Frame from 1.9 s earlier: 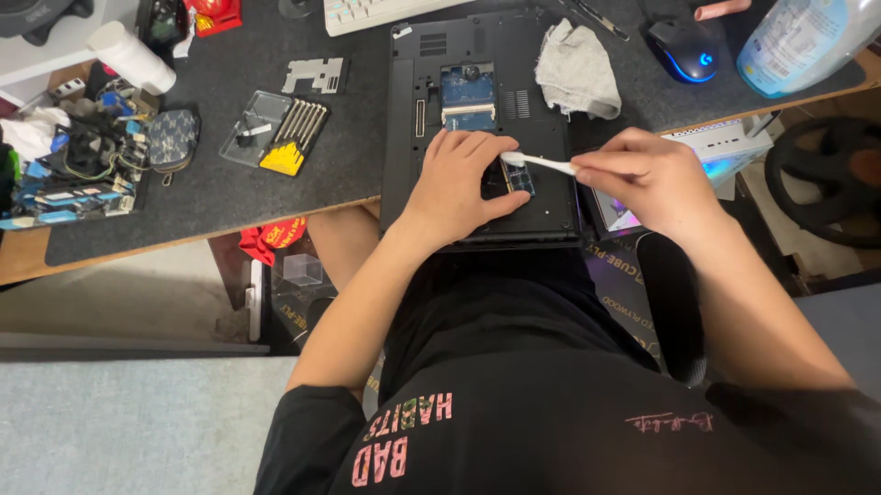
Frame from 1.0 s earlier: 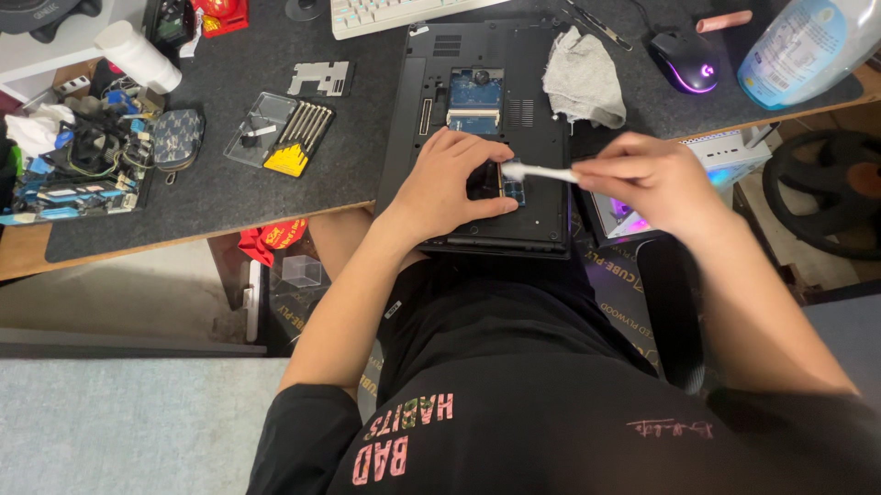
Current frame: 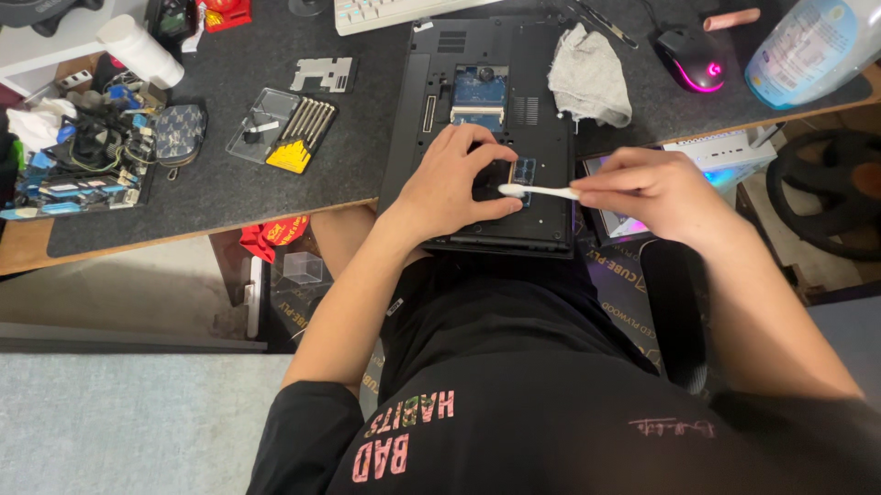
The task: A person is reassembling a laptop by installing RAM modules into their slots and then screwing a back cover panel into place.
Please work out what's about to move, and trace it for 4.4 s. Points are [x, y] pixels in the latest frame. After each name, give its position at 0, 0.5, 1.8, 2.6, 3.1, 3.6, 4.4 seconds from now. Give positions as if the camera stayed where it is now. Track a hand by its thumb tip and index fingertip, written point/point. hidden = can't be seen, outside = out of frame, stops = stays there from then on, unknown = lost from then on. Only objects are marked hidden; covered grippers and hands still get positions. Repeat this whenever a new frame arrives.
white and pink toothbrush: [570, 194] [563, 186] [575, 185] [596, 183] [583, 187] [600, 185] [593, 184]
right hand: [587, 201]/[574, 189] [579, 194]/[566, 182] [596, 195]/[585, 179] [611, 194]/[599, 180] [604, 195]/[592, 185] [619, 195]/[608, 181] [612, 194]/[600, 182]

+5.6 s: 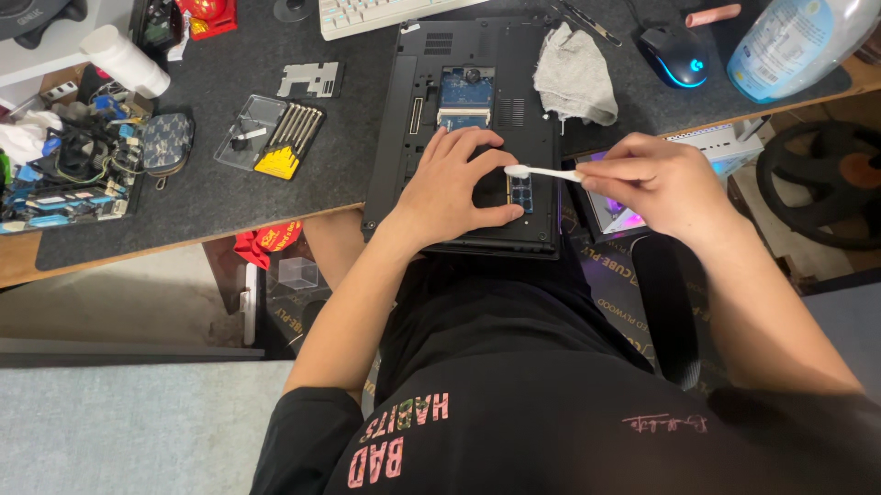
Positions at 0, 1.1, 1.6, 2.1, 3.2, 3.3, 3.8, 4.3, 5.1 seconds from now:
white and pink toothbrush: [574, 176] [578, 172] [568, 173] [583, 176] [569, 211] [582, 212] [563, 181] [574, 170] [568, 174]
right hand: [591, 185]/[580, 172] [588, 180]/[583, 169] [578, 178]/[573, 167] [597, 185]/[583, 171] [585, 220]/[579, 209] [594, 218]/[586, 208] [576, 186]/[572, 173] [585, 181]/[581, 169] [581, 179]/[575, 168]

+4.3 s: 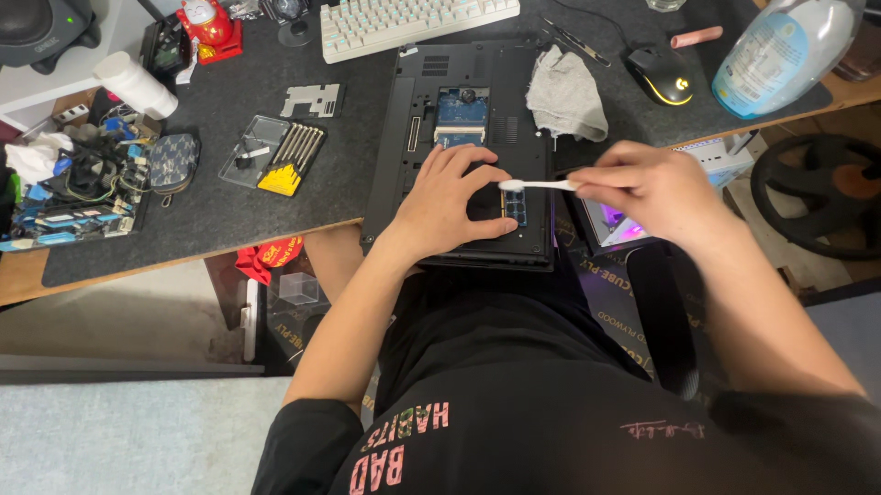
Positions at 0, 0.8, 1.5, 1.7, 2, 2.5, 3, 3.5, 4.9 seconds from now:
white and pink toothbrush: [567, 184] [564, 187] [572, 205] [572, 209] [576, 225] [533, 229] [552, 233] [558, 209] [585, 206]
right hand: [578, 195]/[574, 183] [574, 193]/[568, 182] [585, 213]/[572, 197] [586, 219]/[573, 204] [592, 231]/[578, 217] [558, 239]/[550, 222] [574, 242]/[564, 224] [578, 219]/[569, 203] [607, 215]/[597, 197]

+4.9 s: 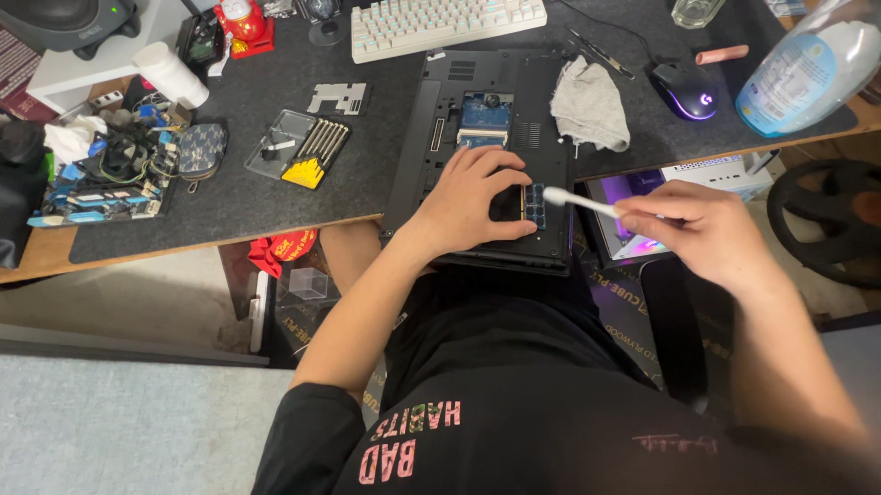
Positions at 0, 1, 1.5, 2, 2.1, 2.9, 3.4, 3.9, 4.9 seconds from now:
white and pink toothbrush: [611, 210] [451, 186] [443, 147] [487, 102] [477, 111] stops
blue RAM module: [533, 206] [403, 178] [384, 188] [387, 185] [389, 181] [461, 149] hidden hidden hidden
gray cleaning cloth: [589, 106] [589, 106] [589, 106] [589, 106] [582, 111] [529, 112] [482, 206] [504, 227] [523, 230]
left hand: [532, 226]/[528, 187] [419, 209]/[389, 156] [395, 214]/[371, 172] [366, 204]/[400, 171] [365, 194]/[405, 168] [436, 159]/[475, 157] [454, 177]/[505, 170] [478, 192]/[518, 189] [494, 220]/[495, 201]
right hand: [627, 224]/[617, 206] [475, 192]/[465, 178] [489, 160]/[472, 152] [537, 87]/[539, 64] [575, 77]/[595, 43] [550, 112]/[540, 83] [486, 174]/[501, 184] [489, 202]/[510, 211] [533, 173]/[557, 226]

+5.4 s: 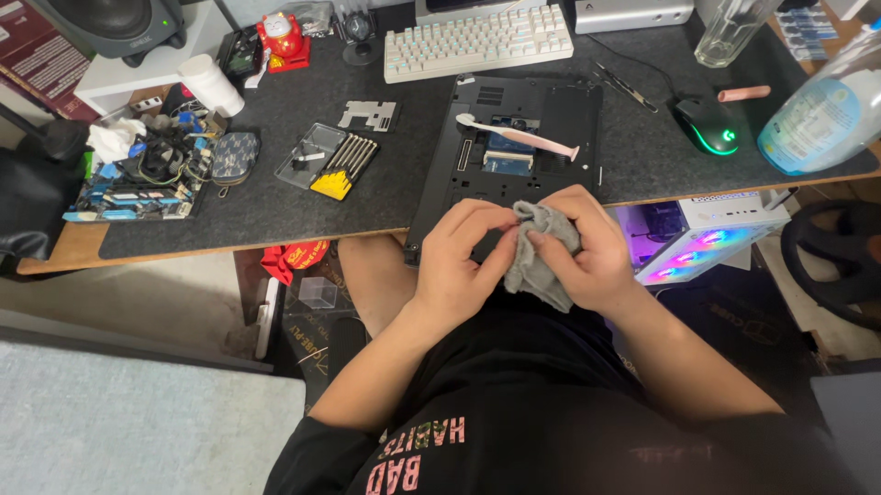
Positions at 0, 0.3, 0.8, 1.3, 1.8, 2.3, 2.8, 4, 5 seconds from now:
blue RAM module: hidden hidden [522, 220] [537, 224] [558, 246] [573, 270] [493, 183] [523, 140] [510, 167]
gray cleaning cloth: [540, 254] [546, 257] [547, 251] [614, 191] [614, 194] [638, 180] [639, 136] stops
left hand: [515, 228]/[519, 218] [521, 235]/[523, 232] [510, 228]/[508, 236] [520, 237]/[526, 248] [547, 263]/[546, 270] [563, 281]/[539, 299] [480, 202]/[490, 229] [510, 155]/[511, 140] [503, 150]/[509, 150]
right hand: [534, 226]/[540, 216] [539, 217]/[547, 238] [536, 209]/[547, 206] [643, 165]/[624, 157] [622, 179]/[604, 174] [683, 146]/[657, 165] [599, 140]/[597, 126] [505, 180]/[508, 156] [555, 201]/[552, 193]

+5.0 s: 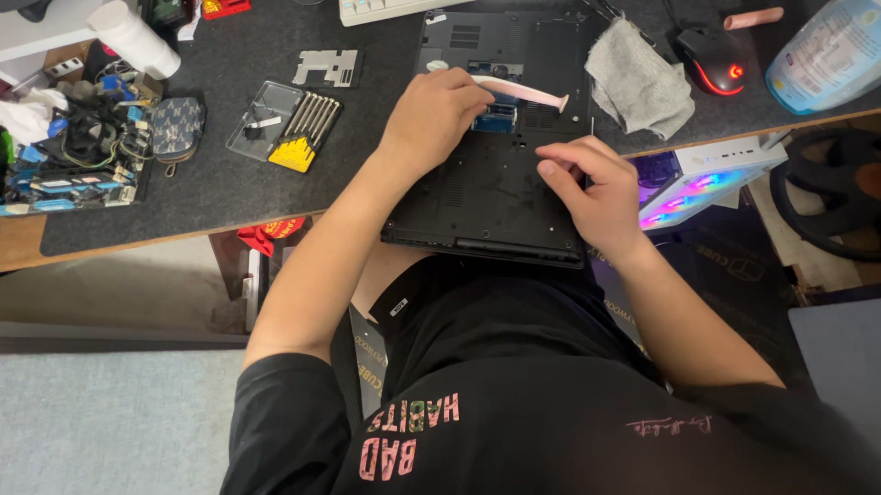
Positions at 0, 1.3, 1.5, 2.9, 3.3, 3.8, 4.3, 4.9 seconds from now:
white and pink toothbrush: [501, 85] [501, 85] [501, 85] [511, 62] [616, 20] [608, 38] [603, 31] [607, 39]
black and silver laptop cover panel: [328, 69] [328, 69] [328, 69] [328, 69] [328, 69] [325, 69] [346, 45] [394, 33]
left hand: [483, 102]/[490, 101] [483, 123]/[480, 109] [483, 121]/[479, 112] [411, 85]/[409, 88] [286, 58]/[294, 55] [357, 82]/[310, 53] [366, 71]/[314, 10] [346, 63]/[409, 45]
right hand: [544, 162]/[540, 153] [543, 166]/[536, 159] [543, 166]/[536, 160] [532, 71]/[532, 62] [625, 29]/[633, 28] [611, 49]/[620, 31] [604, 32]/[626, 19] [472, 43]/[454, 29]

